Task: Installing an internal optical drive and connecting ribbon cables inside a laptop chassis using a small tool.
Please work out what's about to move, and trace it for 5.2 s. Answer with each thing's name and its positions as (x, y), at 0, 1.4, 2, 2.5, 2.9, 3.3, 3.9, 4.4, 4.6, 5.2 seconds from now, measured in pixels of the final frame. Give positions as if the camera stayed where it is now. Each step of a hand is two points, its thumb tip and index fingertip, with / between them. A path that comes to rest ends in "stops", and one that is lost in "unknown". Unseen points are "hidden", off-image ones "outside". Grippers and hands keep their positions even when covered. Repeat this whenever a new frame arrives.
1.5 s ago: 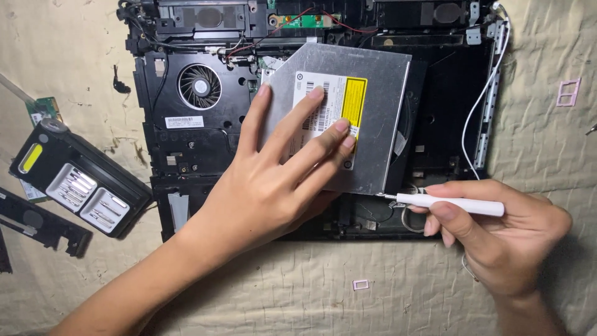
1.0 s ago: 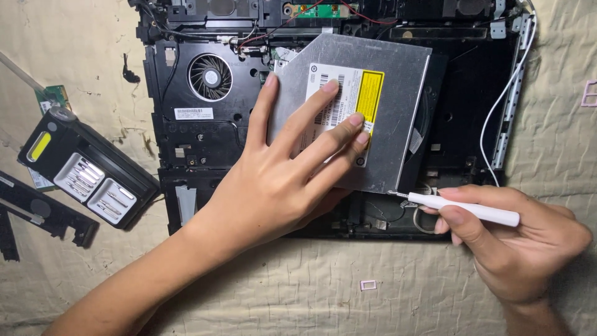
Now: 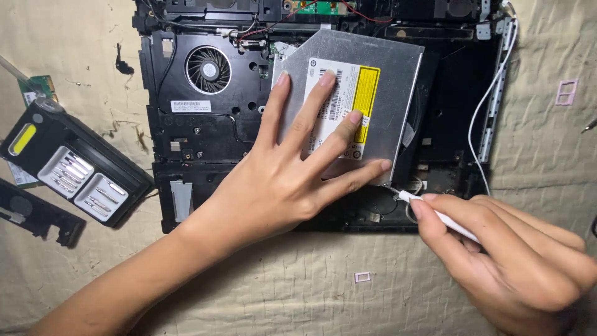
white precision screwdriver: (446, 220) (408, 210) (415, 208) (411, 202) (407, 201) (413, 210) (422, 211) (419, 207) (425, 203) (422, 202)
left hand: (347, 167)/(391, 157) (336, 164)/(387, 163) (336, 162)/(396, 164) (340, 163)/(398, 164) (339, 166)/(395, 164) (333, 168)/(393, 163) (361, 217)/(391, 162) (364, 211)/(392, 164) (364, 206)/(396, 165) (342, 168)/(397, 161)
right hand: (423, 192)/(433, 203) (421, 225)/(400, 205) (408, 214)/(412, 193) (399, 202)/(416, 184) (406, 201)/(415, 185) (417, 215)/(409, 197) (423, 217)/(406, 184) (415, 216)/(404, 180) (419, 205)/(414, 181) (429, 217)/(396, 185)

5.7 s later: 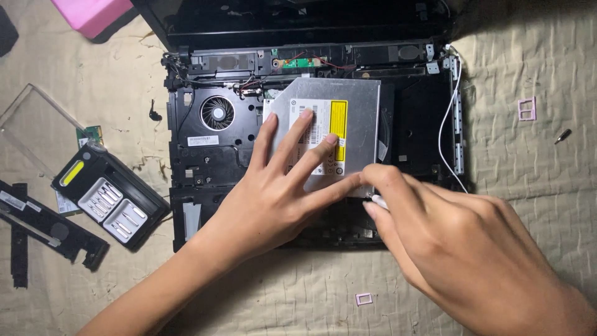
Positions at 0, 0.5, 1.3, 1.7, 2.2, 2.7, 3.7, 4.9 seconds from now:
white precision screwdriver: (385, 204) (386, 207) (387, 210) (391, 208) (405, 212) (401, 209) (440, 156) (432, 165)
left hand: (313, 183)/(361, 173) (314, 185)/(366, 174) (318, 192)/(362, 176) (318, 190)/(362, 176) (326, 193)/(363, 179) (325, 193)/(364, 177) (320, 184)/(362, 173) (319, 184)/(360, 172)
right hand: (375, 213)/(370, 185) (393, 227)/(369, 196) (389, 224)/(366, 188) (385, 216)/(371, 187) (382, 225)/(385, 192) (389, 211)/(394, 205) (405, 138)/(407, 134) (403, 151)/(399, 147)

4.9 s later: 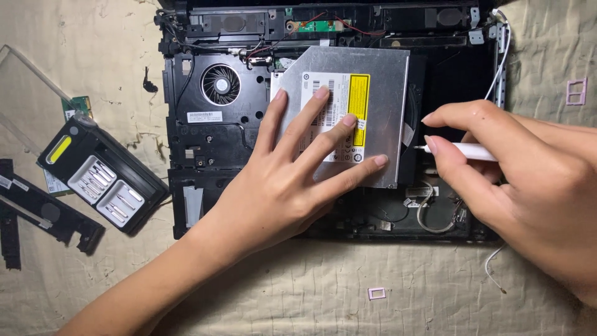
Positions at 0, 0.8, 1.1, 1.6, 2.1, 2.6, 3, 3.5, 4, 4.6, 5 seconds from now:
white precision screwdriver: (470, 151) (491, 82) (502, 73) (488, 76) (466, 71) (479, 65) (482, 67) (481, 63) (486, 66) (478, 64) (484, 65)
left hand: (332, 169)/(381, 157) (333, 173)/(386, 161) (338, 181)/(386, 163) (342, 191)/(388, 167) (344, 181)/(386, 164) (346, 186)/(383, 161) stops
right hand: (435, 134)/(431, 129) (457, 67)/(472, 62) (467, 57)/(486, 47) (451, 67)/(454, 73) (440, 62)/(427, 30) (428, 48)/(448, 40) (422, 67)/(442, 43) (420, 58)/(428, 30) (431, 56)/(438, 51) (450, 71)/(424, 9) (443, 61)/(424, 30)

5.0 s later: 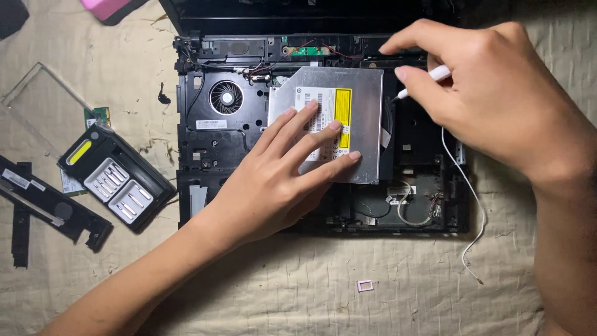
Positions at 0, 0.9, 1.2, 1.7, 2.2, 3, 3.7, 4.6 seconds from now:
white precision screwdriver: (433, 77) (433, 76) (424, 82) (433, 79) (430, 78) (438, 76) (426, 82) (417, 82)
right hand: (403, 74)/(387, 51) (403, 73)/(389, 62) (405, 88)/(375, 72) (398, 75)/(389, 71) (404, 75)/(381, 55) (402, 68)/(394, 56) (412, 90)/(379, 58) (404, 86)/(369, 62)

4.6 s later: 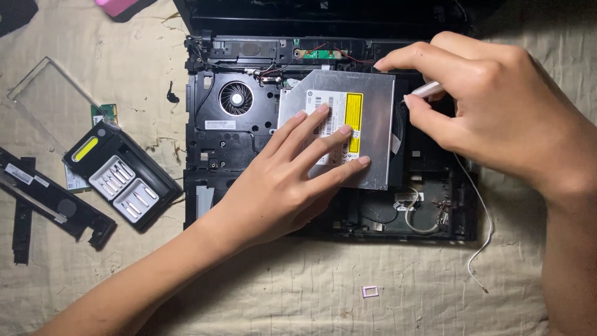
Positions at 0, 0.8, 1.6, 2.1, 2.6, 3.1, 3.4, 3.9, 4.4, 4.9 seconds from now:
silver optical drive with yellow label: (339, 128) (320, 135) (323, 129) (326, 126) (328, 126) stops
white precision screwdriver: (430, 89) (486, 103) (402, 176) (392, 182) (383, 187) (384, 191) (385, 186) (390, 190) (395, 193) (400, 197)
left hand: (339, 182)/(366, 160) (328, 181)/(301, 100) (293, 148)/(291, 99) (315, 165)/(308, 114) (329, 191)/(328, 150) (330, 180)/(329, 148) (332, 179)/(332, 146) stops
right hand: (416, 93)/(382, 67) (450, 109)/(431, 62) (380, 179)/(369, 165) (378, 188)/(384, 181) (385, 191)/(367, 177) (386, 200)/(371, 186) (389, 175)/(380, 153) (376, 181)/(362, 180) (379, 179)/(388, 182) (396, 196)/(385, 182)

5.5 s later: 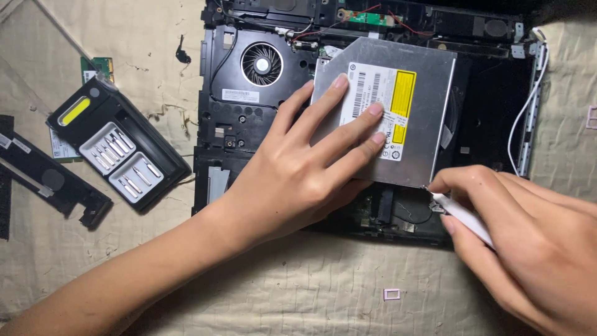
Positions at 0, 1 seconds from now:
white precision screwdriver: (466, 218) (505, 189)
right hand: (451, 218)/(437, 191) (481, 196)/(485, 176)

